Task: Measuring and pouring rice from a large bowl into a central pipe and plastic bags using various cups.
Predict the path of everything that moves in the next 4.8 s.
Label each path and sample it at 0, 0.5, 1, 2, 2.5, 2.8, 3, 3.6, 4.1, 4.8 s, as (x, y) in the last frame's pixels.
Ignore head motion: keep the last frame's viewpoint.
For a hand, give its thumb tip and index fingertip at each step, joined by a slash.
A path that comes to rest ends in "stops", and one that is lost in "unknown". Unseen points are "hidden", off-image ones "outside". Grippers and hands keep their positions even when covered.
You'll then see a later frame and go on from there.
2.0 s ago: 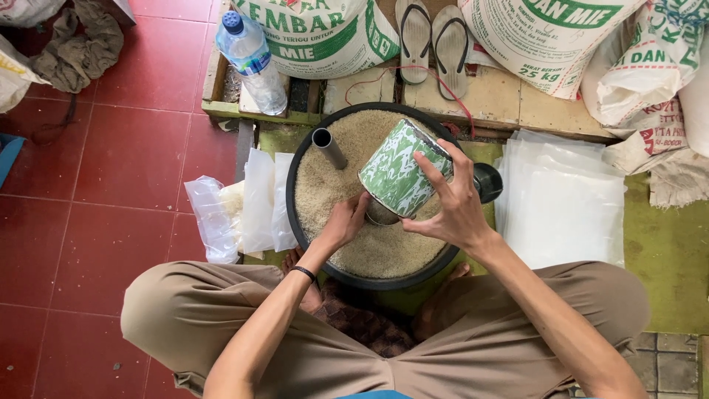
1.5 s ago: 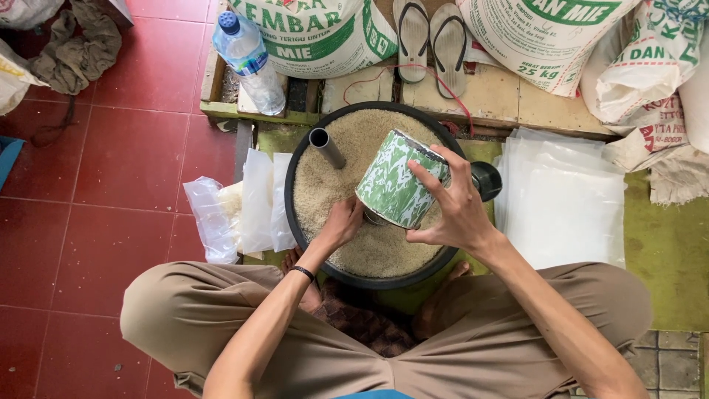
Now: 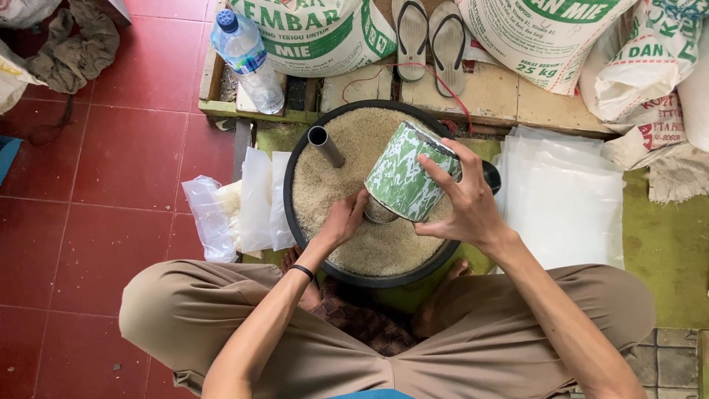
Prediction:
green and white enamel mug: (411, 171) (429, 147) (408, 125) (390, 134) (424, 163) (440, 174) (448, 175) (446, 169) (419, 171) (412, 163)
small metal measuring cup: (380, 206) (380, 202) (368, 205) (361, 202) (362, 204) (370, 203) stops
left hand: (366, 194)/(366, 214) (362, 198)/(369, 183) (351, 201)/(353, 189) (345, 201)/(347, 191) (349, 203)/(348, 191) (357, 198)/(359, 190) (360, 194)/(365, 183) (355, 202)/(361, 175) (352, 190)/(362, 178) (349, 191)/(361, 181)
right hand: (416, 216)/(417, 155) (418, 194)/(443, 128) (400, 161)/(399, 107) (393, 173)/(364, 123) (407, 184)/(429, 135) (432, 181)/(462, 138) (440, 188)/(472, 142) (443, 180)/(473, 133) (414, 197)/(439, 132) (405, 193)/(432, 127)

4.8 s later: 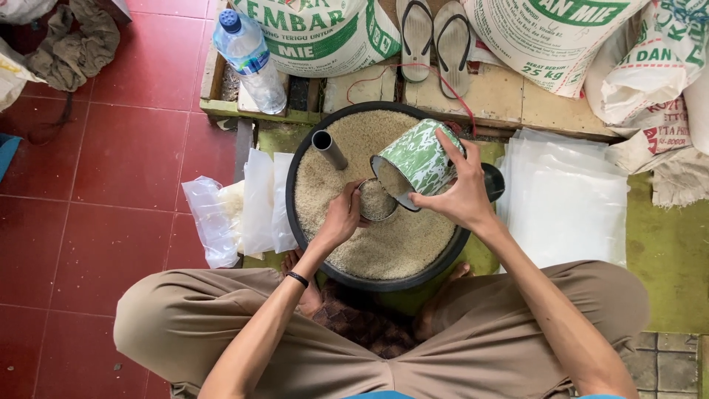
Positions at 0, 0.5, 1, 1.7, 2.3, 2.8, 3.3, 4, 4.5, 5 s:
green and white enamel mug: (418, 164) (417, 166) (422, 165) (422, 159) (420, 165) (416, 166) (418, 164) (420, 160) (412, 168) (404, 170)
right hand: (409, 194)/(438, 129) (411, 200)/(435, 131) (413, 201)/(437, 131) (412, 198)/(438, 128) (411, 202)/(435, 131) (408, 206)/(431, 134) (412, 203)/(435, 133) (410, 203)/(433, 131) (408, 213)/(423, 138) (403, 215)/(414, 140)

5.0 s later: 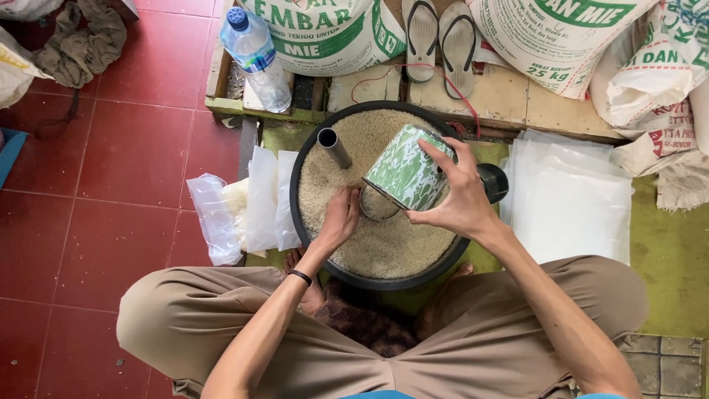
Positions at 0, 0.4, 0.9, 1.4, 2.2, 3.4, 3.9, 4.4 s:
green and white enamel mug: (409, 168) (404, 165) (401, 161) (400, 163) (400, 163) (401, 174) (409, 162) (401, 154)
right hand: (407, 214)/(419, 139) (398, 210)/(417, 139) (392, 206)/(415, 136) (393, 207)/(413, 137) (392, 209)/(413, 140) (396, 218)/(407, 148) (403, 208)/(421, 136) (398, 201)/(406, 136)

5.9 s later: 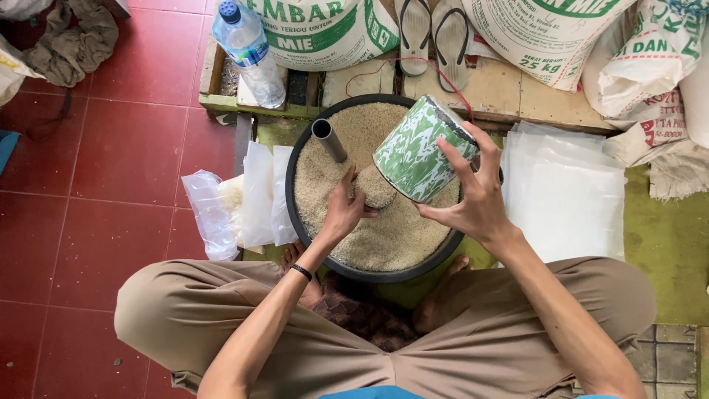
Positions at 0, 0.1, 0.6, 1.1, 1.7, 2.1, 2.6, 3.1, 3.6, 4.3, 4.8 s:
green and white enamel mug: (424, 150) (435, 140) (455, 151) (538, 203) (491, 239) (487, 244) (491, 239) (498, 231) stops
gray plastic pipe: (329, 140) (329, 140) (329, 140) (331, 136) (317, 132) (337, 143) (342, 142) (366, 154) (383, 168) stops
left hand: (358, 191)/(354, 167) (358, 190)/(352, 166) (343, 164)/(320, 152) (346, 139)/(331, 134) (335, 128)/(327, 123) (346, 145)/(332, 130) (325, 123)/(329, 128) (345, 144)/(349, 138) (350, 177)/(340, 163) (350, 182)/(346, 169) (353, 177)/(347, 161)
right hand: (417, 200)/(437, 140) (422, 192)/(443, 141) (445, 186)/(494, 123) (549, 211)/(567, 198) (507, 241)/(513, 219) (508, 241)/(498, 227) (513, 234)/(513, 227) (463, 181)/(463, 159) (434, 168)/(428, 143) (407, 169)/(401, 146) (402, 167)/(396, 146)

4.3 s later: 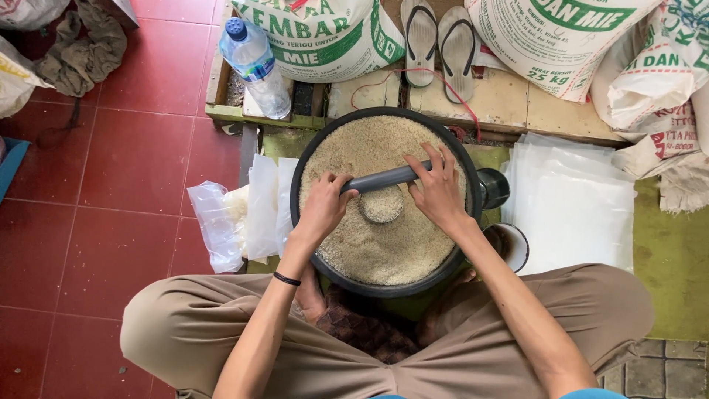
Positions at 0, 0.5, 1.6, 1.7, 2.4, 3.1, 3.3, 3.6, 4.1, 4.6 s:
gray plastic pipe: (382, 178) (384, 176) (389, 181) (389, 183) (387, 188) (386, 192) (386, 194) (386, 196) (385, 198) (386, 202)
left hand: (355, 193)/(351, 180) (358, 188)/(352, 172) (357, 196)/(367, 171) (354, 198)/(367, 171) (371, 226)/(363, 172) (370, 224)/(358, 183) (369, 224)/(357, 188) (370, 223)/(355, 191) stops
right hand: (412, 180)/(406, 158) (407, 178)/(401, 158) (398, 221)/(402, 162) (398, 223)/(401, 163) (394, 221)/(406, 175) (395, 223)/(408, 182) (395, 222)/(408, 185) (396, 222)/(410, 187) (397, 222)/(410, 192) (393, 222)/(412, 194)

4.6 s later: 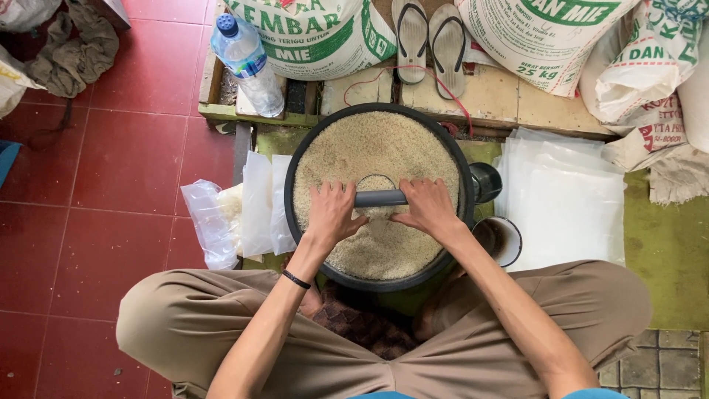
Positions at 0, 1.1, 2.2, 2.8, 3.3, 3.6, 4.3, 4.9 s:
gray plastic pipe: (381, 198) (380, 206) (382, 210) (329, 166) (285, 174) (292, 193) (304, 186) (327, 184)
left hand: (364, 220)/(348, 190) (366, 220)/(346, 204) (368, 225)/(345, 209) (324, 185)/(303, 176) (281, 194)/(267, 177) (292, 209)/(279, 197) (309, 198)/(290, 190) (323, 183)/(318, 186)
right hand: (389, 218)/(407, 190) (387, 221)/(408, 205) (403, 220)/(413, 209) (432, 170)/(442, 178) (459, 180)/(466, 186) (467, 182)/(477, 185) (486, 194)/(491, 191) (478, 220)/(474, 208)

